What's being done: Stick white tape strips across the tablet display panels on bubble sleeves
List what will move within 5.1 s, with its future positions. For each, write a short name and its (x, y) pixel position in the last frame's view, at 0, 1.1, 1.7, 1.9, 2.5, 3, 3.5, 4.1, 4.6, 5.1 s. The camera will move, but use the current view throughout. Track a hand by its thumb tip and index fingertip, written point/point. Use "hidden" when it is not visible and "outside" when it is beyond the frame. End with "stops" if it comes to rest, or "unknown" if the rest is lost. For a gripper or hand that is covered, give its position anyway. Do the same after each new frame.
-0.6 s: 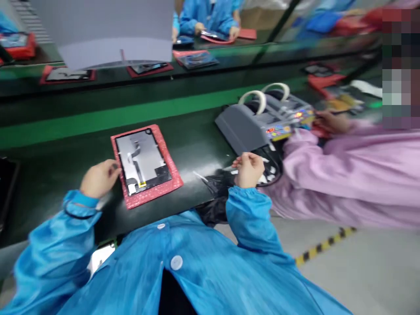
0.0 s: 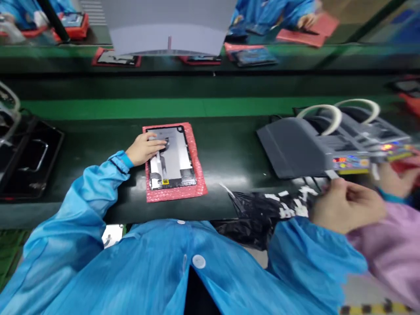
white tape strip: (332, 174) (166, 142) (167, 143) (167, 143) (167, 143) (167, 143) (167, 143) (167, 143) hidden hidden
white tape strip: hidden hidden hidden hidden (369, 183) (377, 179) (239, 153) (206, 143) (197, 140) (195, 142)
white tape strip: hidden hidden hidden hidden hidden (336, 174) (221, 165) (194, 157) (189, 154) (188, 155)
left hand: (158, 152)/(165, 150) (159, 154)/(167, 145) (160, 153)/(167, 145) (165, 154)/(170, 145) (170, 147)/(168, 145) (170, 147)/(170, 146) (214, 166)/(208, 164) (191, 157)/(187, 161) (184, 154)/(181, 158) (183, 155)/(181, 159)
right hand: (324, 171)/(316, 177) (169, 141)/(169, 145) (188, 151)/(180, 143) (274, 175)/(271, 162) (365, 182)/(359, 188) (341, 178)/(372, 186) (225, 167)/(240, 158) (198, 157)/(208, 147) (191, 154)/(198, 144) (190, 155)/(197, 145)

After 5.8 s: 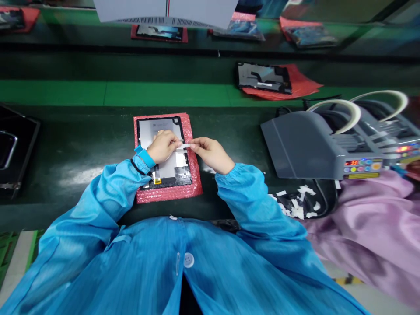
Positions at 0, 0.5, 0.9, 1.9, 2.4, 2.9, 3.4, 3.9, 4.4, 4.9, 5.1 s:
tablet display panel on pink bubble sleeve: (164, 152) (164, 152) (164, 152) (164, 152) (164, 152) (164, 152) (164, 152) (102, 159) (87, 142) stops
tablet display panel on pink bubble sleeve: (264, 77) (264, 77) (264, 77) hidden hidden (218, 105) (236, 160) (237, 161) (235, 160) (174, 146) (172, 145)
left hand: (180, 143)/(176, 148) (178, 143)/(175, 148) (178, 146)/(175, 149) (166, 120)/(160, 121) (187, 109)/(180, 112) (213, 117)/(211, 117) (160, 140)/(157, 139) unknown

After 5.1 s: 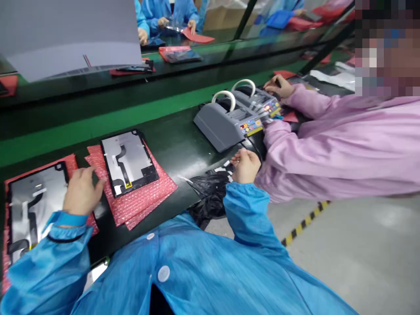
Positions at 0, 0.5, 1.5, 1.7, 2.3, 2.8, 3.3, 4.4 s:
white tape strip: hidden (244, 141) (124, 148) (123, 148) hidden hidden hidden hidden
white tape strip: hidden hidden hidden hidden hidden (264, 137) (277, 134) (145, 137)
left hand: (104, 175)/(99, 167) (115, 157)/(121, 155) (123, 162)/(127, 152) (122, 162)/(126, 152) (129, 156)/(129, 149) (138, 155)/(138, 148) (152, 159)/(154, 152) (143, 155)/(142, 159)
right hand: (239, 144)/(237, 152) (228, 130)/(219, 139) (127, 148)/(128, 151) (129, 147)/(131, 148) (250, 144)/(248, 150) (259, 141)/(259, 144) (256, 142)/(272, 142) (148, 153)/(156, 142)

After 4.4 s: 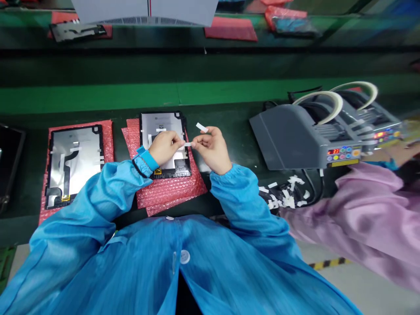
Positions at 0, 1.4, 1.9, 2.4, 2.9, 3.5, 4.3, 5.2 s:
tablet display panel on pink bubble sleeve: (165, 146) (165, 146) (165, 146) (165, 146) (165, 146) (162, 144) (161, 154) (92, 162)
white tape strip: (201, 127) (188, 137) (185, 137) (184, 140) (180, 141) stops
left hand: (181, 143)/(179, 146) (183, 134)/(180, 137) (180, 136)/(177, 140) (178, 138)/(175, 144) (181, 143)/(179, 142) (133, 152)/(132, 153) (128, 158)/(130, 160) (44, 173)/(47, 172)
right hand: (190, 143)/(202, 133) (189, 144)/(188, 141) (187, 137)/(188, 140) (185, 139)/(185, 142) (191, 151)/(182, 143) (182, 136)/(185, 138) (169, 152)/(172, 145) (99, 160)/(101, 151)

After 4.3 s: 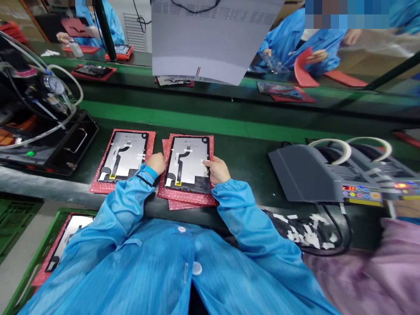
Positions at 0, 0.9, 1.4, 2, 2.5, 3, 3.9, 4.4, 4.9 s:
tablet display panel on pink bubble sleeve: (189, 163) (130, 158) (127, 148) stops
white tape strip: hidden hidden hidden (337, 197) (197, 148) (195, 149) hidden hidden (196, 149)
left hand: (164, 159)/(163, 162) (106, 153)/(105, 154) (176, 176)/(180, 173) (187, 149)/(192, 150) (189, 157)/(196, 154) (189, 158)/(195, 153) (191, 163)/(198, 151) (189, 154)/(193, 143) (190, 156)/(194, 146)
right hand: (199, 160)/(202, 156) (143, 154)/(146, 149) (307, 198)/(308, 207) (338, 198)/(333, 205) (199, 147)/(197, 151) (200, 149)/(196, 152) (229, 169)/(228, 174) (246, 177)/(242, 178) (199, 152)/(196, 150)

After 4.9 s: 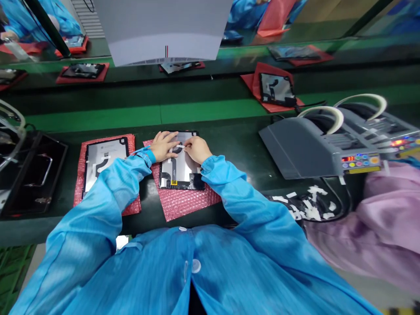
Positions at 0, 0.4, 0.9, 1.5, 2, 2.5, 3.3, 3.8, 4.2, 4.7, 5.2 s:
white tape strip: (181, 146) (182, 145) (178, 143) (180, 140) (180, 142) (179, 142) (179, 141) (179, 141) (181, 142) (198, 127) (192, 139)
left hand: (176, 156)/(179, 143) (177, 154)/(176, 144) (176, 153)/(174, 144) (180, 151)/(178, 148) (177, 147)/(176, 148) (177, 147)/(177, 149) (176, 142)/(174, 142) (176, 142)/(174, 142) (176, 149)/(176, 138) (174, 144)/(176, 141) (184, 146)/(185, 143)
right hand: (185, 149)/(182, 147) (180, 147)/(177, 145) (179, 145)/(176, 147) (184, 139)/(180, 141) (185, 144)/(179, 145) (182, 143)/(180, 143) (178, 143)/(182, 146) (178, 143)/(181, 148) (183, 142)/(184, 146) (196, 132)/(200, 132) (194, 141)/(196, 143)

